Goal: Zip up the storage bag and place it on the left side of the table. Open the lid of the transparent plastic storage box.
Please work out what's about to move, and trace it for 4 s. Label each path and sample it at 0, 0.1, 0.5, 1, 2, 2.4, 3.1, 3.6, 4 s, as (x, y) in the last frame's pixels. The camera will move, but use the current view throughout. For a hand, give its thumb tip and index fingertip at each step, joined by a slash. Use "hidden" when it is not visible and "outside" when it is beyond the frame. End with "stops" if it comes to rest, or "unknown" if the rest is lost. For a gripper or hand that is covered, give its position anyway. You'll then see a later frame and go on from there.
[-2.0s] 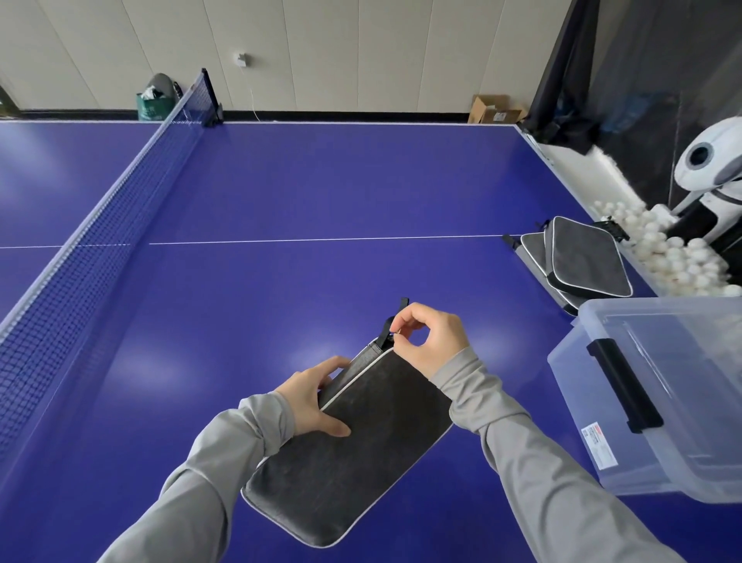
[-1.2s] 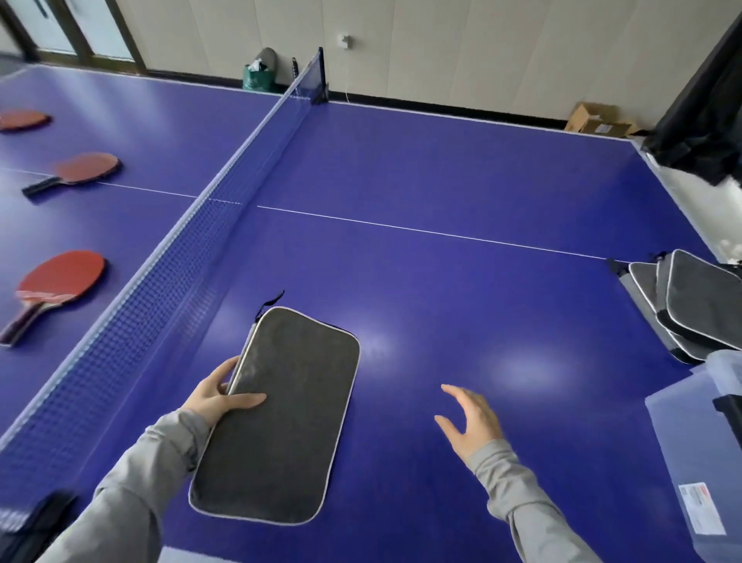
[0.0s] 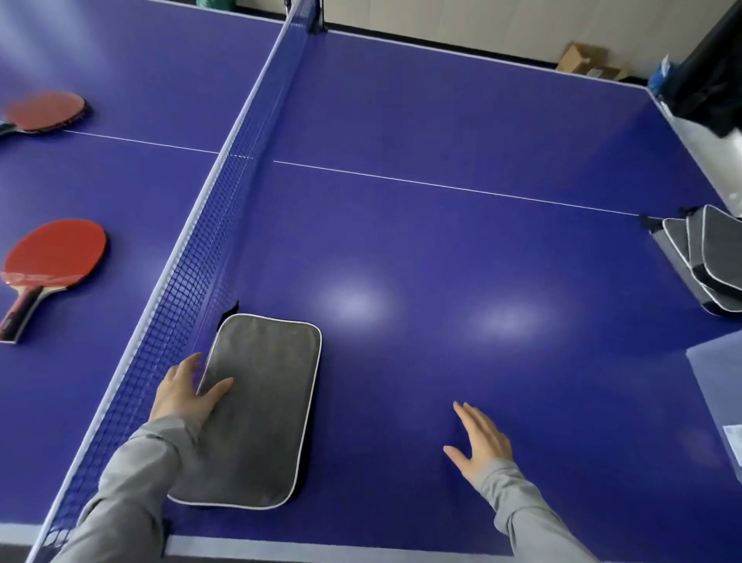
gray zippered racket bag: (250, 411) (273, 393) stops
left hand: (232, 384)/(200, 359) (251, 377)/(223, 343) (420, 399)/(411, 350) (653, 452)/(632, 395) outside outside outside outside outside
right hand: (445, 439)/(457, 396) (447, 438)/(460, 397) (506, 440)/(523, 405) (716, 506)/(736, 467) outside outside outside outside outside

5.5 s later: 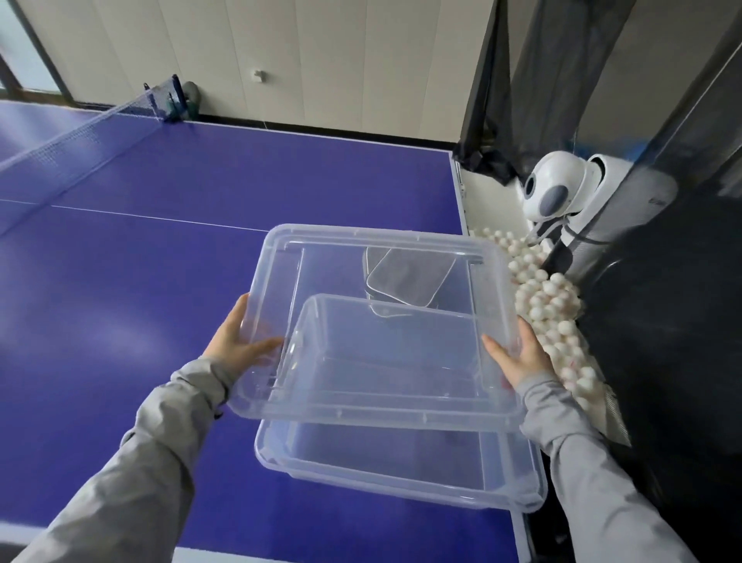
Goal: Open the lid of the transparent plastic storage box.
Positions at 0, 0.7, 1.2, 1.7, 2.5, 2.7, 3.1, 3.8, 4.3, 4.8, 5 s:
transparent plastic box lid: (380, 323) (243, 231) (250, 251) (255, 270) (251, 264) stops
left hand: (284, 337)/(270, 301) (162, 233)/(147, 205) (184, 254)/(175, 236) (195, 271)/(188, 255) (193, 278)/(181, 262) (179, 290)/(170, 273) (145, 347)/(137, 320) (8, 440)/outside outside outside outside
right hand: (480, 337)/(511, 314) (318, 242)/(347, 241) (303, 257)/(329, 259) (302, 279)/(326, 277) (293, 284)/(320, 274) (277, 290)/(303, 274) (226, 340)/(252, 311) (96, 433)/(133, 391) outside outside outside

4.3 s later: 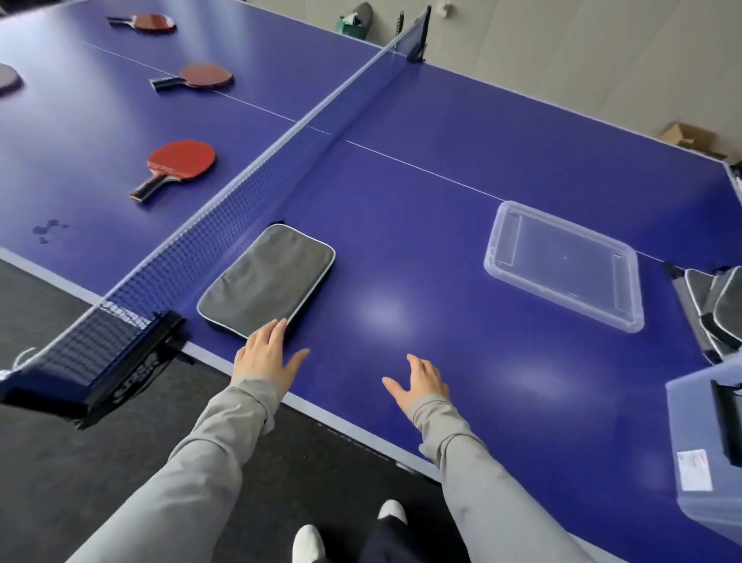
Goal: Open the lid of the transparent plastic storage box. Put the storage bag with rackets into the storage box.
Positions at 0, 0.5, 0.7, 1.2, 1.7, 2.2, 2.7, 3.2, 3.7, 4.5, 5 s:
gray zippered racket bag: (269, 282) (269, 282) (269, 282) (277, 295) (310, 279) (408, 286) (647, 454) outside outside outside outside
left hand: (306, 348)/(281, 316) (241, 279)/(215, 264) (247, 270)/(223, 259) (264, 273)/(249, 264) (288, 250)/(289, 253) (388, 281)/(385, 288) (564, 401)/(556, 395) outside/(715, 395) outside outside/(741, 423) outside/(693, 436)
right hand: (384, 376)/(410, 352) (313, 307)/(338, 299) (302, 295)/(328, 291) (290, 290)/(324, 286) (329, 273)/(359, 263) (442, 333)/(479, 345) (718, 558)/outside outside outside outside outside

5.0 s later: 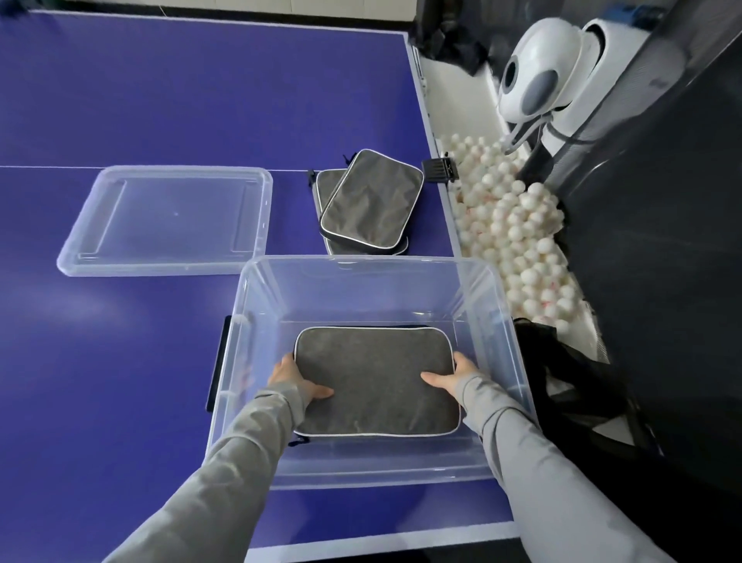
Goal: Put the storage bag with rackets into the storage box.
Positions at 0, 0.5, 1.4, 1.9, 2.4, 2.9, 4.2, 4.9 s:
gray zippered racket bag: (376, 382) (375, 383) (358, 405) (358, 405) hidden hidden hidden hidden
left hand: (332, 395)/(298, 363) (329, 385)/(295, 353) (179, 359)/(123, 318) outside outside outside outside outside
right hand: (420, 378)/(437, 364) (421, 370)/(453, 343) (252, 332)/(258, 279) (27, 527)/(22, 464) outside outside outside outside

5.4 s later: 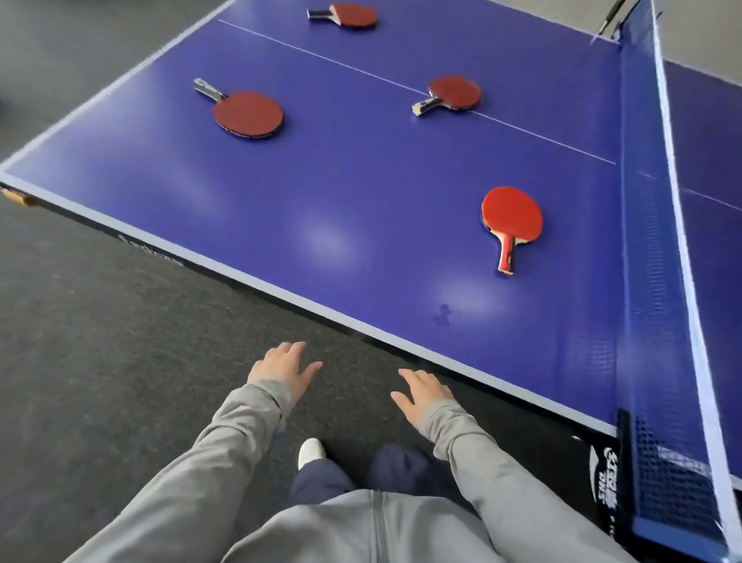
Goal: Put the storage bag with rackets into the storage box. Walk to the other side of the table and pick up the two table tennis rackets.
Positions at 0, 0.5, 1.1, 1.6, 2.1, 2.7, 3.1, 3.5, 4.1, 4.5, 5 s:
bright red racket with red-black handle: (511, 219) (511, 219) (509, 218) (517, 200) (514, 174) (514, 167) (515, 185) (498, 212) (441, 201) (433, 202) (433, 200)
dark red racket with gray-black handle: (452, 94) (452, 94) (452, 94) (452, 94) (452, 94) (452, 93) (432, 133) (425, 192) (419, 202) (427, 204) (430, 201)
left hand: (319, 358)/(302, 339) (392, 272)/(382, 253) (416, 225)/(406, 211) (414, 153)/(405, 138) (430, 118)/(414, 101) (430, 115)/(423, 110) (412, 172)/(404, 167) (411, 239)/(402, 234) (407, 248)/(413, 250) (406, 248)/(414, 249) (423, 247)/(416, 249)
right hand: (394, 389)/(401, 368) (458, 298)/(473, 290) (488, 252)/(511, 257) (493, 233)/(505, 236) (487, 200)/(496, 202) (487, 193)/(498, 194) (486, 216)/(498, 219) (475, 249)/(488, 251) (429, 236)/(441, 238) (413, 237)/(427, 239) (427, 239)/(429, 238)

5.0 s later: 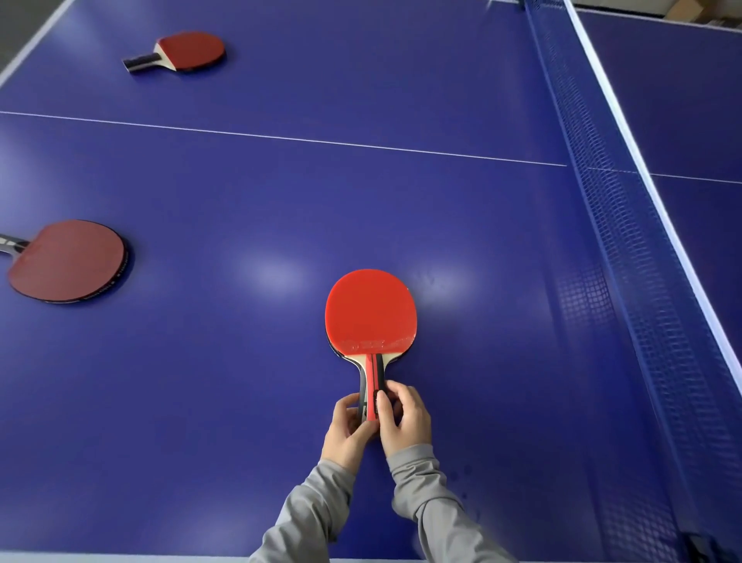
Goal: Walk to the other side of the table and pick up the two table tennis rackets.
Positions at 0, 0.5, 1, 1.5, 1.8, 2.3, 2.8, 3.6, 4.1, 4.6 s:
bright red racket with red-black handle: (371, 318) (373, 317) (380, 315) (378, 328) (363, 349) (384, 443) outside outside outside outside
dark red racket with gray-black handle: (369, 324) (373, 322) (373, 321) (374, 332) (361, 355) (389, 450) outside outside outside outside
left hand: (379, 419)/(370, 400) (391, 404)/(371, 399) (377, 404)/(367, 400) (367, 412)/(360, 414) (344, 442)/(337, 448) (332, 552)/(320, 546) outside outside outside outside
right hand: (381, 392)/(382, 383) (423, 390)/(416, 383) (457, 407)/(459, 389) (455, 434)/(462, 408) (451, 472)/(463, 441) outside outside outside outside outside

